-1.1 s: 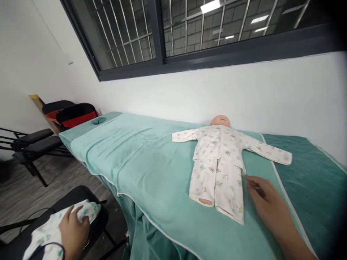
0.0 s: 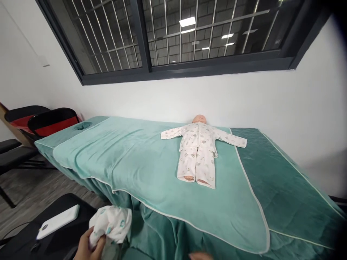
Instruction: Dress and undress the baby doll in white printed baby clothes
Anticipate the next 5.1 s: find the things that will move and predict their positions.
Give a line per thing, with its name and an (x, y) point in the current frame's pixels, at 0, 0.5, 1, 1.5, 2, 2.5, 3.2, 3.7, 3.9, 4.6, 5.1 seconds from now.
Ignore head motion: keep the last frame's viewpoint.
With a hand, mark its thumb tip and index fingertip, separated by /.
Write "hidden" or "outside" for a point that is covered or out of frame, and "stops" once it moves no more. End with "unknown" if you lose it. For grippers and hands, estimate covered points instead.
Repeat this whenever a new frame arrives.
white baby garment with teal print: hidden (204, 210) (228, 179) (242, 162) (241, 165) (236, 148) stops

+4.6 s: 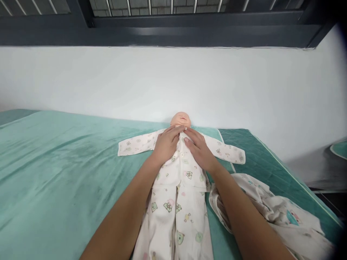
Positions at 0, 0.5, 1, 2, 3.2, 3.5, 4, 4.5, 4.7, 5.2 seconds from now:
left hand: (176, 135)/(186, 128) (177, 136)/(187, 128) (177, 140)/(181, 138) (177, 142)/(183, 136) stops
right hand: (186, 138)/(182, 130) (187, 138)/(184, 132) (189, 146)/(184, 140) (185, 148)/(180, 140) (188, 145)/(181, 138) (187, 144)/(181, 139) (184, 146)/(179, 140) (187, 146)/(179, 138) (185, 147)/(178, 138) (187, 145)/(182, 138)

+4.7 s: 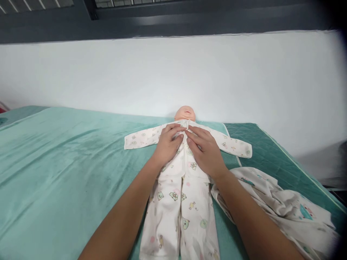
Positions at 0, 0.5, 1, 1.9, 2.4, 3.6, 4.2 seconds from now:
left hand: (181, 135)/(188, 130) (181, 136)/(188, 131) (181, 136)/(189, 131) (181, 135)/(190, 132) (181, 138)/(193, 134) (182, 144)/(186, 146) (186, 146)/(189, 149)
right hand: (190, 140)/(183, 131) (192, 137)/(187, 131) (191, 138)/(185, 133) (192, 136)/(190, 135) (194, 136)/(194, 128) (193, 151)/(192, 148) (191, 151)/(193, 150)

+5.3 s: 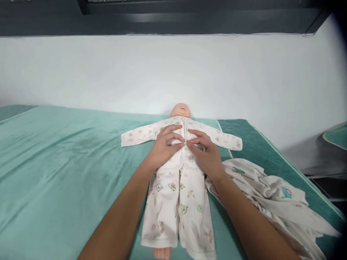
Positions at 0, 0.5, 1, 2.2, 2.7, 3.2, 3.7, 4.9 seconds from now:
left hand: (185, 143)/(186, 143) (186, 147)/(186, 141) (185, 143)/(185, 143) (141, 128)/(137, 127) (132, 137)/(122, 130) (140, 130)/(139, 123) (151, 136)/(158, 126) (153, 137)/(150, 124)
right hand: (189, 143)/(188, 145) (188, 142)/(186, 144) (192, 141)/(190, 144) (214, 135)/(215, 138) (220, 137)/(218, 139) (219, 136)/(217, 137) (205, 148)/(202, 134) (201, 132)/(198, 124)

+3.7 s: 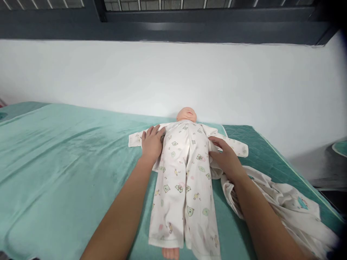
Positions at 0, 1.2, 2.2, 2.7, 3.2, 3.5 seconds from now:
white printed baby shirt: (187, 146) (187, 145) (186, 142) (160, 152) (162, 153) (163, 153)
baby doll: (185, 167) (185, 167) (185, 167) (189, 167) (196, 165) (197, 166)
left hand: (158, 137)/(165, 128) (160, 138)/(157, 125) (160, 136)/(158, 126) (156, 137)/(156, 125) (154, 138)/(154, 128) (154, 137)/(148, 129)
right hand: (212, 152)/(209, 138) (208, 135)/(205, 127) (164, 133)/(161, 131) (159, 134)/(159, 129) (170, 125)/(167, 123) (170, 122)/(167, 120)

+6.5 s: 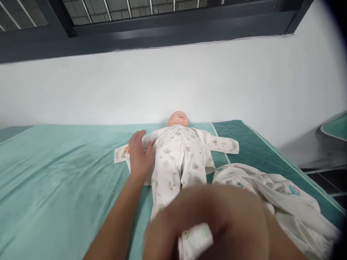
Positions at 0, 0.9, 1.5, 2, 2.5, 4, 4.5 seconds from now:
white printed baby shirt: (207, 148) (206, 148) (207, 151) (206, 151) (206, 151) (196, 161) (196, 161)
left hand: (149, 142)/(147, 132) (195, 141)/(198, 132) (197, 142)/(200, 139) (198, 145)/(202, 141) (200, 138)/(200, 132) (161, 140)/(159, 130) (159, 141)/(165, 134)

